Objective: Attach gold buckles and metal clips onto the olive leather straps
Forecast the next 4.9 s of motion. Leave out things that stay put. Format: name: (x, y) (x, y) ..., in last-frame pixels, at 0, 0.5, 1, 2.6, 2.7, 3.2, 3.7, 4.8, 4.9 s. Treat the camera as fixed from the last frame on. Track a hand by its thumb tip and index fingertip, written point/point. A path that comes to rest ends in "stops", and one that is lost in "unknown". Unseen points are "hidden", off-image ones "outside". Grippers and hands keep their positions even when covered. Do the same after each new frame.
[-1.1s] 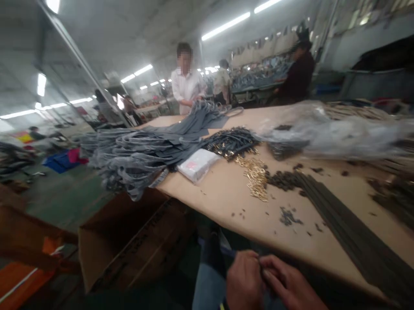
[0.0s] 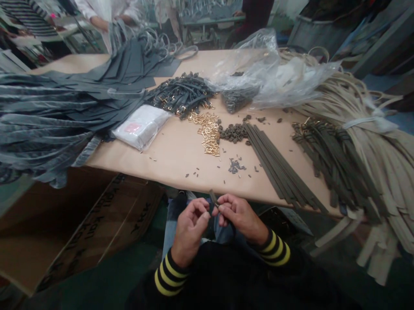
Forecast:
olive leather strap: (220, 209) (220, 209) (233, 209) hidden (254, 183) (238, 198) (253, 201) (239, 215) (240, 212)
small olive keeper loop: (208, 208) (212, 202) (227, 205) (247, 165) (239, 170) (227, 189) (233, 200) (230, 211) (232, 209)
left hand: (207, 213)/(205, 217) (212, 197)/(211, 206) (225, 198)/(223, 205) (247, 161)/(239, 159) (242, 172)/(236, 169) (228, 190)/(225, 185) (234, 201)/(236, 193) (232, 210)/(233, 209) (233, 210)/(236, 207)
right hand: (217, 208)/(219, 207) (219, 209)/(218, 210) (234, 211)/(232, 218) unknown

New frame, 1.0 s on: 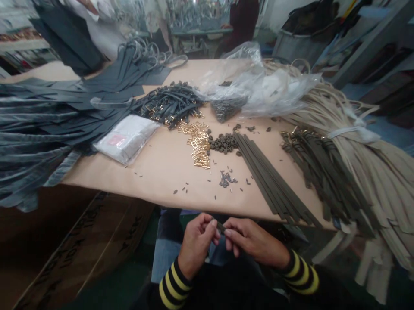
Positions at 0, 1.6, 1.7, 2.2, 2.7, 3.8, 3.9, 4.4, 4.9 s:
olive leather strap: (224, 231) hidden (246, 203) (230, 220) (246, 223) (232, 238) (232, 234) (232, 237) (230, 213)
small olive keeper loop: (218, 226) (238, 182) (229, 189) (217, 210) (224, 221) (222, 233) (223, 231) (219, 219) (215, 208)
left hand: (216, 218)/(214, 226) (237, 178)/(230, 175) (232, 192)/(226, 187) (217, 212)/(215, 205) (226, 223)/(228, 213) (224, 232)/(225, 230) (225, 232)/(228, 228) (230, 228)/(223, 233) (214, 202)/(214, 214)

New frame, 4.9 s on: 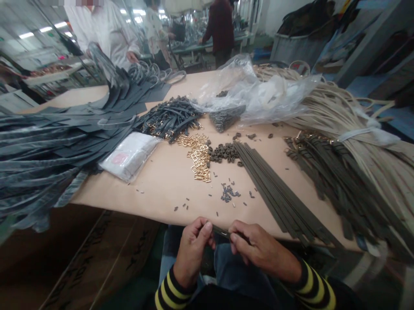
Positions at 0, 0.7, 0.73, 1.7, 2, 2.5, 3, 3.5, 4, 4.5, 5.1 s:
olive leather strap: (232, 235) (240, 205) (240, 205) (241, 238) (239, 246) (239, 245) (239, 248) (239, 248) (239, 260) (241, 265) (243, 279)
gold buckle: hidden (202, 165) (201, 165) (222, 245) (224, 248) (219, 249) (224, 251) (222, 249) (227, 269) (224, 257) (237, 276)
small olive keeper loop: (215, 229) (235, 198) (235, 198) (236, 232) (235, 240) (234, 239) (233, 242) (232, 242) hidden hidden hidden
left hand: (213, 223)/(214, 236) (205, 166)/(205, 171) (204, 165)/(205, 170) (221, 246)/(220, 242) (220, 251)/(224, 238) (223, 250)/(218, 255) (226, 253)/(223, 257) (228, 256)/(222, 262) (228, 261)/(225, 263) (222, 253)/(221, 256) (236, 272)/(238, 280)
right hand: (229, 234)/(232, 247) (235, 202)/(236, 210) (236, 201)/(236, 209) (225, 239)/(231, 251) (225, 249)/(231, 258) (226, 245)/(227, 257) (226, 254)/(232, 262) (224, 253)/(228, 258) (230, 268)/(237, 277) (239, 263)/(244, 275) (235, 273)/(235, 272)

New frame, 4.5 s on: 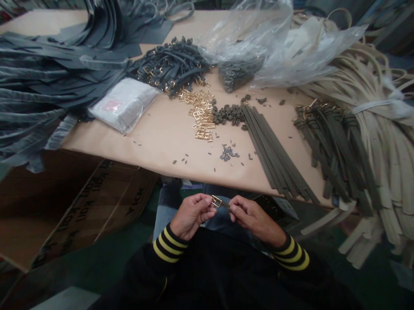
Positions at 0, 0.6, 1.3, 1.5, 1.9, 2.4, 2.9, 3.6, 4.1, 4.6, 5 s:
olive leather strap: (230, 208) (231, 217) (229, 220) (229, 223) (228, 225) (229, 226) (236, 232) (227, 225) (227, 229) (225, 227) (218, 234)
gold buckle: (216, 201) (225, 214) (220, 215) (222, 215) (221, 216) (220, 216) (220, 217) (224, 221) (223, 231) (221, 232) (218, 224)
left hand: (214, 198)/(213, 201) (225, 211)/(226, 217) (222, 210)/(220, 215) (223, 212)/(220, 216) (219, 209)/(217, 215) (219, 211)/(217, 216) (218, 211)/(214, 214) (220, 221)/(229, 220) (221, 241)/(221, 241) (219, 229)/(214, 228) (216, 224)/(213, 224)
right hand: (228, 206)/(231, 215) (224, 211)/(224, 212) (221, 216)/(223, 214) (223, 216)/(223, 214) (223, 216)/(224, 216) (221, 214)/(223, 216) (221, 218)/(217, 212) (223, 221)/(224, 216) (223, 233)/(219, 227) (220, 233)/(218, 228) (218, 226)/(219, 220)

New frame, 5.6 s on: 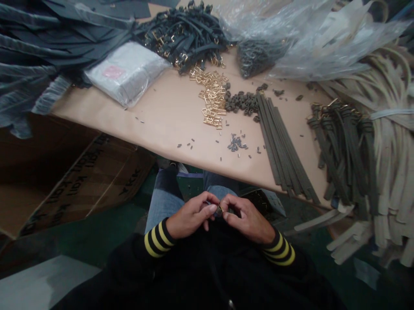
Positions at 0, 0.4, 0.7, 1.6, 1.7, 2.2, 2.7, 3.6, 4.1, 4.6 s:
olive leather strap: (213, 237) (212, 242) (212, 242) (240, 158) (238, 158) (238, 159) (248, 163) stops
gold buckle: (220, 211) (218, 215) (215, 213) (212, 171) (211, 170) (210, 173) (212, 181) (214, 186) (215, 188) (215, 191)
small olive keeper loop: hidden hidden hidden (222, 166) (220, 166) (219, 168) (225, 177) hidden hidden (225, 179)
small olive keeper loop: hidden hidden hidden hidden hidden hidden (226, 180) (220, 185) (223, 189) (224, 189)
left hand: (219, 206)/(219, 205) (219, 213)/(214, 208) (217, 211)/(210, 205) (218, 168)/(216, 181) (215, 167)/(214, 180) (213, 170)/(211, 182) (214, 178)/(214, 188) (214, 182)/(217, 189) (223, 191)/(223, 185) (222, 196)/(220, 190)
right hand: (224, 215)/(225, 217) (222, 217)/(223, 220) (225, 213)/(226, 215) (254, 123)/(249, 122) (258, 117)/(254, 117) (256, 119)/(256, 120) (230, 180)/(223, 183) (224, 186)/(220, 187) (226, 188)/(224, 190) (228, 190)/(230, 194)

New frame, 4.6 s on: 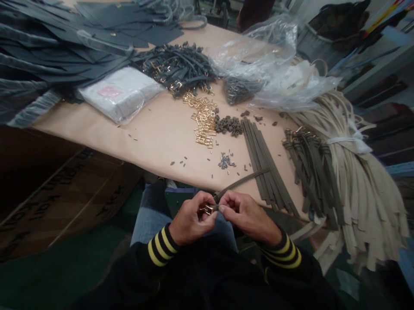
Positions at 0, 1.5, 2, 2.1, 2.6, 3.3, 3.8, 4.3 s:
olive leather strap: (239, 182) (229, 211) (227, 213) (227, 212) (228, 212) (229, 214) (231, 216) (233, 200)
gold buckle: (208, 209) (201, 210) (201, 210) (201, 209) (202, 209) (202, 211) (212, 210) (219, 190)
small olive keeper loop: (217, 197) (221, 208) (220, 210) (219, 210) (219, 210) (220, 211) hidden hidden
left hand: (215, 214)/(213, 208) (211, 206)/(209, 212) (209, 207)/(207, 212) (209, 207)/(207, 212) (210, 207)/(208, 212) (211, 211)/(209, 214) (216, 209)/(214, 216) (227, 188)/(226, 190)
right hand: (221, 208)/(223, 212) (220, 214)/(228, 220) (220, 215)/(226, 225) (218, 214)/(226, 225) (219, 214)/(230, 223) (221, 216)/(228, 225) (220, 217)/(227, 227) unknown

